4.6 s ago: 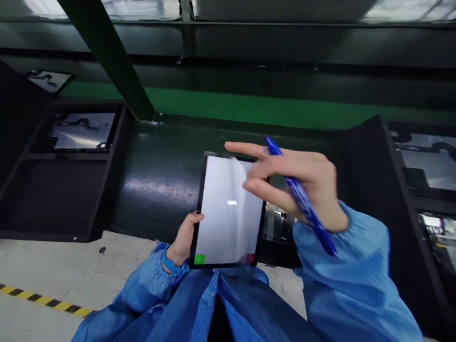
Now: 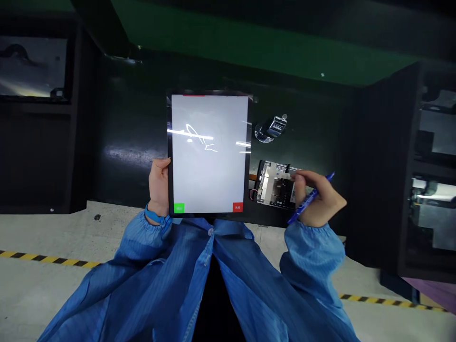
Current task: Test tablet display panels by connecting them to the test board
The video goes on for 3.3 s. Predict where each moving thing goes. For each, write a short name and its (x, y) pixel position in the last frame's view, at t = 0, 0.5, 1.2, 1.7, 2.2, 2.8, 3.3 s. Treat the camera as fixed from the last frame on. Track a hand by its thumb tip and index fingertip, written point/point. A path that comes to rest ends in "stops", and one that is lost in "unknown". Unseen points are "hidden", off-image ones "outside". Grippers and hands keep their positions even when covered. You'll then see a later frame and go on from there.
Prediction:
tablet display panel: hidden (198, 159) (202, 144) (199, 205) (196, 187) (205, 179) (205, 179)
blue marker pen: (311, 198) (302, 194) (274, 204) (289, 143) (291, 168) (275, 177) (267, 182)
clear protective film: hidden (199, 157) (202, 144) hidden hidden hidden hidden
orange flex cable: (253, 177) (253, 177) (253, 177) (253, 177) (253, 177) (238, 187) (231, 178)
right hand: (296, 177)/(294, 171) (296, 174)/(289, 172) (244, 186)/(248, 181) (255, 139)/(313, 87) (256, 158)/(246, 139) (242, 178)/(257, 167) (234, 181)/(253, 171)

